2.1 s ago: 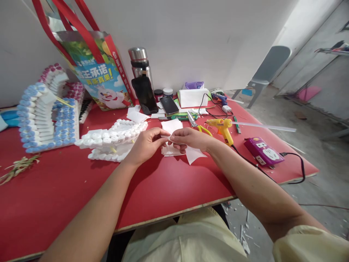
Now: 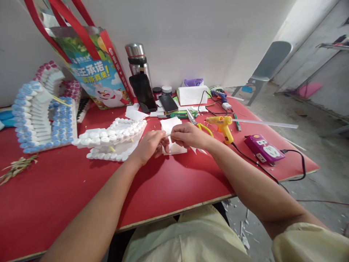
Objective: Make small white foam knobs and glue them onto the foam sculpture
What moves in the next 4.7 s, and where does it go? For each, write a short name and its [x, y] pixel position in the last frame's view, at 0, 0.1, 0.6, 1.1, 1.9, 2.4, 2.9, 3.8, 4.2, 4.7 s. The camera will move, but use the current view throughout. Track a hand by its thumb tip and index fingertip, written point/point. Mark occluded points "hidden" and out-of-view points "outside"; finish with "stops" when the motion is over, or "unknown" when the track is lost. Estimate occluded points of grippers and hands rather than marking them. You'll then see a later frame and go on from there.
small piece of thin white foam: [172, 138] [170, 138] [171, 138] [185, 151] [185, 149] [184, 147] [182, 146] stops
left hand: [167, 132]/[168, 145] [167, 133]/[168, 148] [170, 137]/[166, 145] [167, 136]/[166, 144] [167, 139]/[172, 132] [168, 131]/[171, 141] [172, 131]/[172, 126] [167, 130]/[169, 129] stops
right hand: [172, 137]/[175, 143] [173, 138]/[176, 145] [173, 138]/[174, 140] [172, 139]/[174, 140] [172, 135]/[174, 136] [170, 132]/[173, 135] [169, 131]/[173, 134] [169, 124]/[169, 133] [169, 128]/[169, 133] [170, 124]/[169, 135]

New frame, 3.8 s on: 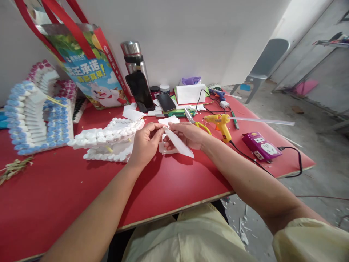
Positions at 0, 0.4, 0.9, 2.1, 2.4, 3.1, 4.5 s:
small piece of thin white foam: [178, 143] [179, 143] [180, 142] [178, 142] [177, 141] [167, 134] [176, 144]
right hand: [166, 123]/[167, 132] [166, 127]/[167, 132] [167, 123]/[167, 134] [165, 130]/[170, 132] [167, 132]/[169, 135] [170, 131]/[170, 133] [163, 133]/[161, 133]

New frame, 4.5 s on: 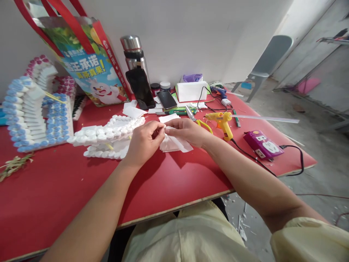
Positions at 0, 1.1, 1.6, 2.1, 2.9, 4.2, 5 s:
small piece of thin white foam: [177, 141] [176, 138] [175, 138] [176, 139] [179, 139] [169, 128] [167, 127]
right hand: [164, 130]/[162, 131] [168, 127]/[171, 131] [167, 130]/[169, 133] [168, 129]/[172, 131] [167, 121]/[166, 131] [169, 129]/[172, 134] [168, 128]/[170, 132]

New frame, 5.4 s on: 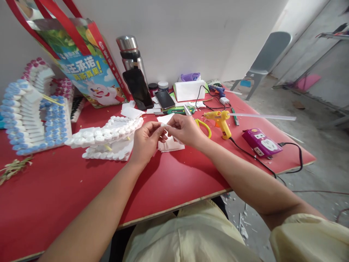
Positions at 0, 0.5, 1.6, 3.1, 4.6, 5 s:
small piece of thin white foam: [165, 127] [164, 126] [175, 134] [165, 130] [166, 129] [164, 127]
right hand: [164, 128]/[170, 131] [163, 128]/[167, 133] [167, 118]/[162, 130] [168, 131]/[169, 136] [165, 127]/[161, 130] [164, 126]/[169, 131]

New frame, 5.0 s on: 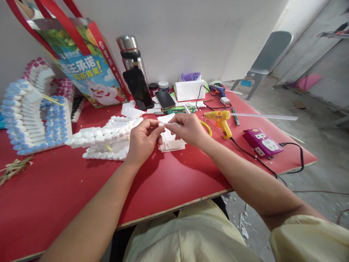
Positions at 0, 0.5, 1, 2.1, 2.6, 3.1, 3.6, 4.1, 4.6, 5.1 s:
small piece of thin white foam: [165, 127] [163, 127] [165, 127] [170, 128] [170, 128] [165, 129] [170, 131] [165, 130] [164, 129] [161, 128]

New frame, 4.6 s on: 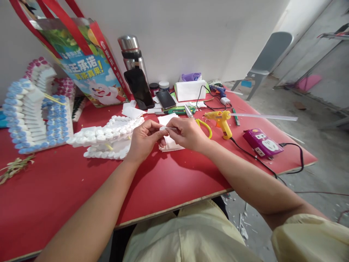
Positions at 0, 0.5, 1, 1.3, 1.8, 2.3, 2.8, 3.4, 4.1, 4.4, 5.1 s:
small piece of thin white foam: [165, 129] [162, 128] [162, 131] [164, 130] [164, 132] [165, 130] [165, 130] [159, 126] [167, 128] stops
left hand: [169, 131]/[162, 131] [168, 130]/[160, 129] [169, 134]/[162, 132] [169, 132]/[167, 130] [169, 135]/[164, 135] [170, 133]/[170, 130] [169, 132]/[170, 133] [161, 128]/[163, 129] [166, 130]/[167, 130] [169, 132]/[168, 130] [166, 130]/[164, 129]
right hand: [168, 131]/[171, 134] [164, 128]/[168, 134] [169, 132]/[167, 135] [168, 131]/[169, 135] [168, 133]/[170, 137] [168, 131]/[173, 135] [170, 132]/[172, 135] [170, 116]/[172, 126] [167, 119]/[172, 126] [167, 129]/[171, 129] [168, 117]/[172, 125]

